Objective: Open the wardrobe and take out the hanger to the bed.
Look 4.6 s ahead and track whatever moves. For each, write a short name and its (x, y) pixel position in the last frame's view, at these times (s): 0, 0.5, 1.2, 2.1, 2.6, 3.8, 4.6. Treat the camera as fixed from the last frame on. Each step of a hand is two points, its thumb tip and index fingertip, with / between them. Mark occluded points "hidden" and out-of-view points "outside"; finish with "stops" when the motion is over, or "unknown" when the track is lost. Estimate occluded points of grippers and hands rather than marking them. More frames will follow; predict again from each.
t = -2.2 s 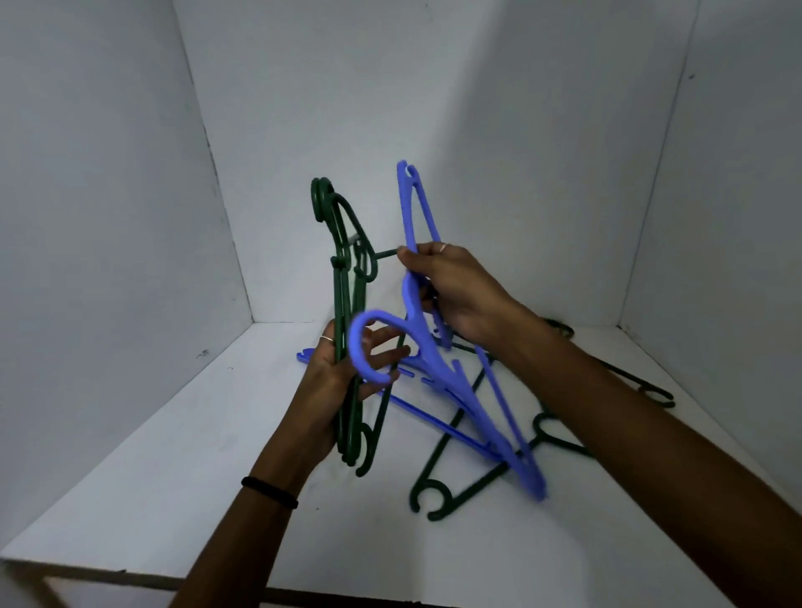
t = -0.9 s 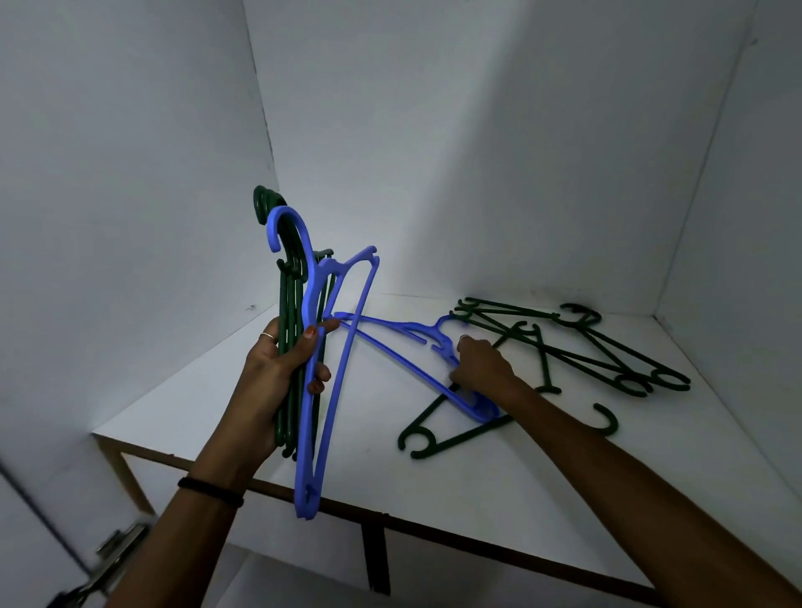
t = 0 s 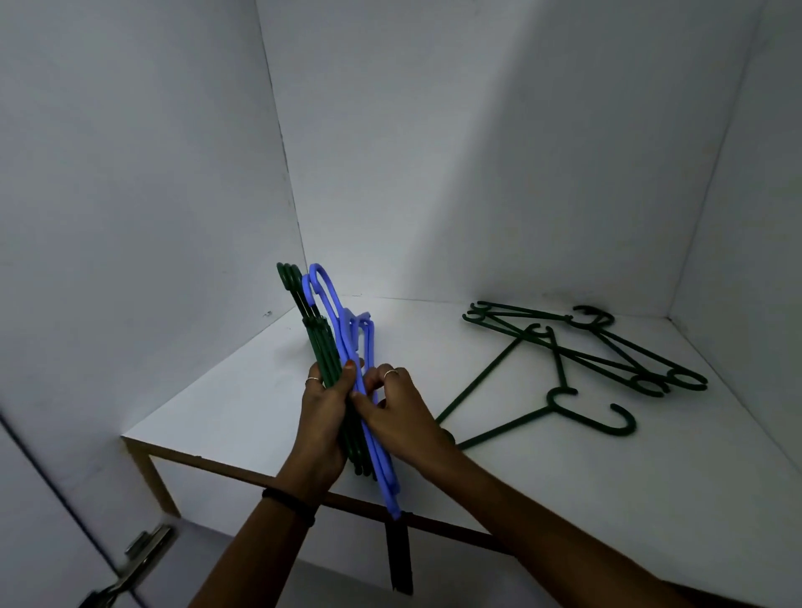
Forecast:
bunch of plastic hangers: (341, 370) (345, 373) (321, 364) (313, 373) (323, 375) (389, 335) (395, 350)
blue plastic hanger: (352, 370) (355, 367) (331, 366) (324, 375) (334, 377) (393, 336) (398, 351)
blue plastic hanger: (365, 376) (349, 370) (304, 371) (289, 379) (302, 381) (394, 329) (404, 346)
green plastic hanger: (514, 391) (514, 391) (511, 395) (383, 407) (363, 392) (408, 349) (414, 364)
pair of green plastic hangers: (583, 342) (583, 342) (583, 342) (583, 342) (583, 342) (563, 341) (533, 324)
left hand: (353, 360)/(348, 350) (376, 374)/(380, 368) (345, 358)/(349, 350) (333, 368)/(340, 356) (347, 382)/(359, 362) (411, 327)/(419, 327) (417, 339)/(424, 336)
right hand: (352, 387)/(361, 389) (364, 393)/(363, 381) (602, 433)/(597, 419) (379, 264)/(372, 267) (356, 273)/(343, 263) (624, 351)/(628, 353) (554, 327)/(551, 325)

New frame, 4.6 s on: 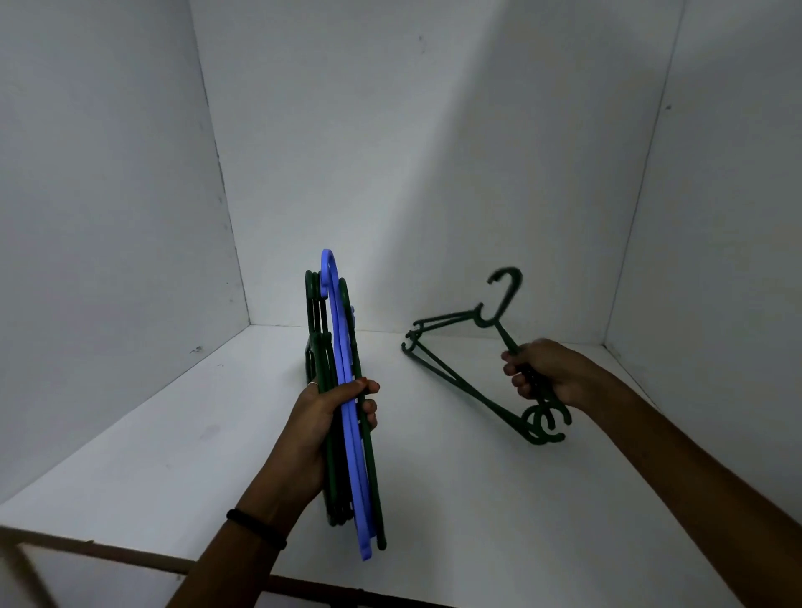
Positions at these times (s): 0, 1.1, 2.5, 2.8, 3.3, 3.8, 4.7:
bunch of plastic hangers: (343, 395) (322, 395) (384, 377) (377, 367) (382, 330) (392, 385) outside
pair of green plastic hangers: (486, 357) (411, 414) (434, 401) (418, 394) (419, 362) (424, 417) hidden
left hand: (368, 381)/(376, 377) (346, 390)/(367, 370) (394, 295)/(422, 314) (415, 351)/(430, 325) (399, 318)/(420, 297) (390, 458)/(404, 376) outside
right hand: (506, 360)/(504, 358) (425, 311)/(441, 307) (418, 327)/(433, 349) (408, 342)/(422, 347) (479, 266)/(466, 307) (476, 265)/(401, 275) (334, 420)/(293, 458)

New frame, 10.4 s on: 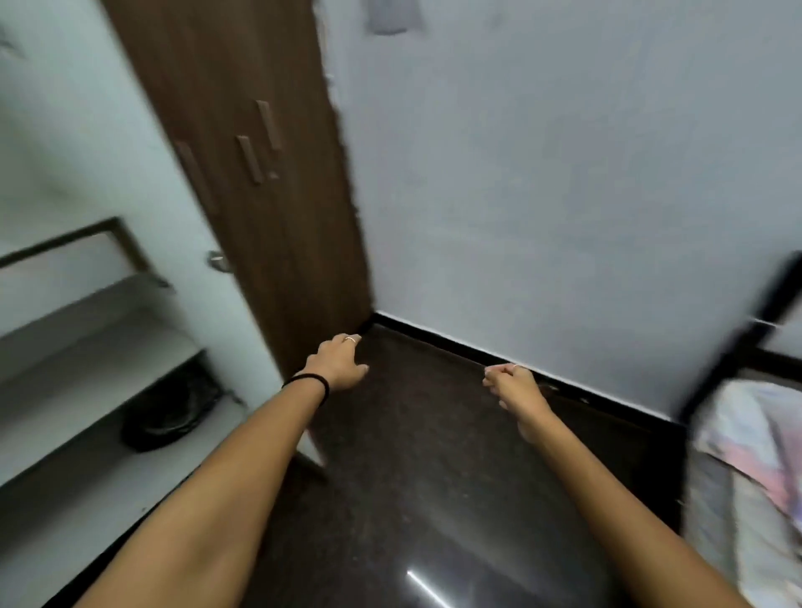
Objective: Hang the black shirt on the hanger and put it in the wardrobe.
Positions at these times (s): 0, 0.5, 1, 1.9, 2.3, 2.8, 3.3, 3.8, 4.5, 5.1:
left hand: (368, 365)/(357, 334) (55, 479)/(25, 458) outside unknown
right hand: (487, 376)/(480, 379) (188, 390)/(184, 397) outside outside outside outside outside unknown

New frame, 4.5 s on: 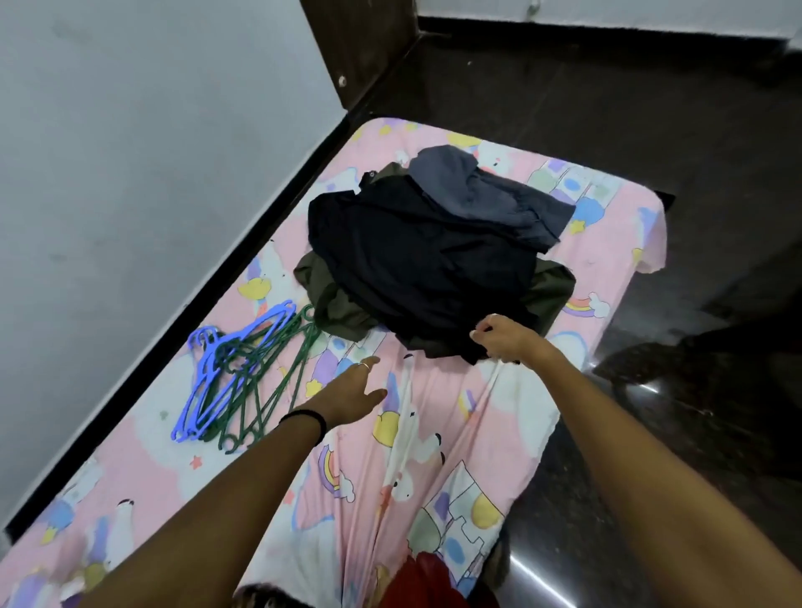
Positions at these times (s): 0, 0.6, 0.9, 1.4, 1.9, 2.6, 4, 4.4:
black shirt: (420, 266) (420, 266) (410, 270) (306, 389) (353, 390) (365, 376) (305, 353) (128, 484)
left hand: (383, 387)/(373, 354) (370, 313)/(380, 283) (335, 333)/(342, 308) (278, 364)/(285, 372) (313, 439)/(319, 434) (308, 423)/(309, 425) (228, 283)/(217, 275) outside
right hand: (473, 332)/(483, 339) (445, 305)/(481, 270) (451, 282)/(450, 274) (291, 413)/(297, 438) outside (389, 406)/(405, 411) (330, 259)/(336, 227) unknown

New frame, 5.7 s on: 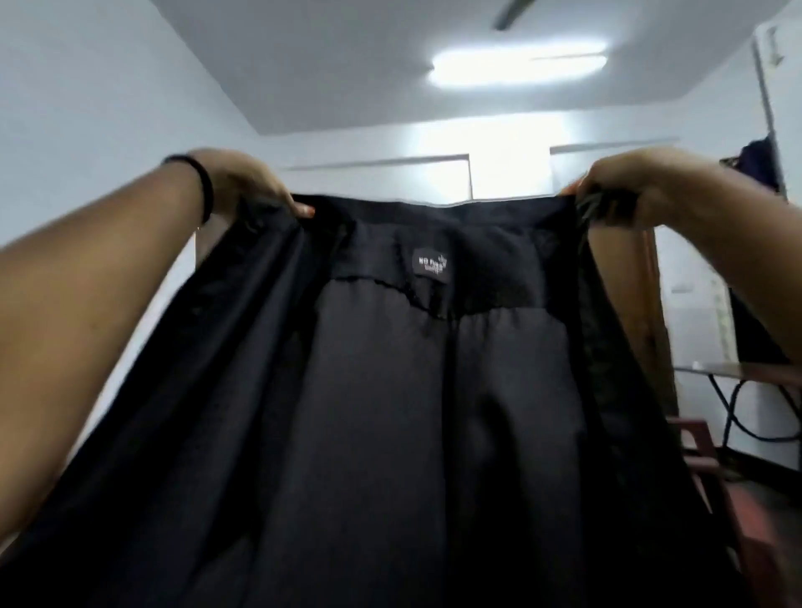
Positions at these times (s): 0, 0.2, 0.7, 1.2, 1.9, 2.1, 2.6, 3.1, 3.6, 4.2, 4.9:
black shirt: (407, 420) (427, 596) outside outside outside outside outside outside outside outside outside
green plastic hanger: hidden hidden outside outside outside outside (327, 584) outside outside outside outside
left hand: (313, 225)/(300, 244) (336, 426)/(318, 438) outside outside outside outside (297, 598)/(301, 595) outside outside (310, 585)/(309, 591) outside
right hand: (583, 198)/(567, 206) (558, 397)/(550, 398) (518, 589)/(514, 595) outside outside outside (390, 583)/(401, 521) (441, 603)/(452, 598) (494, 584)/(507, 582) outside outside

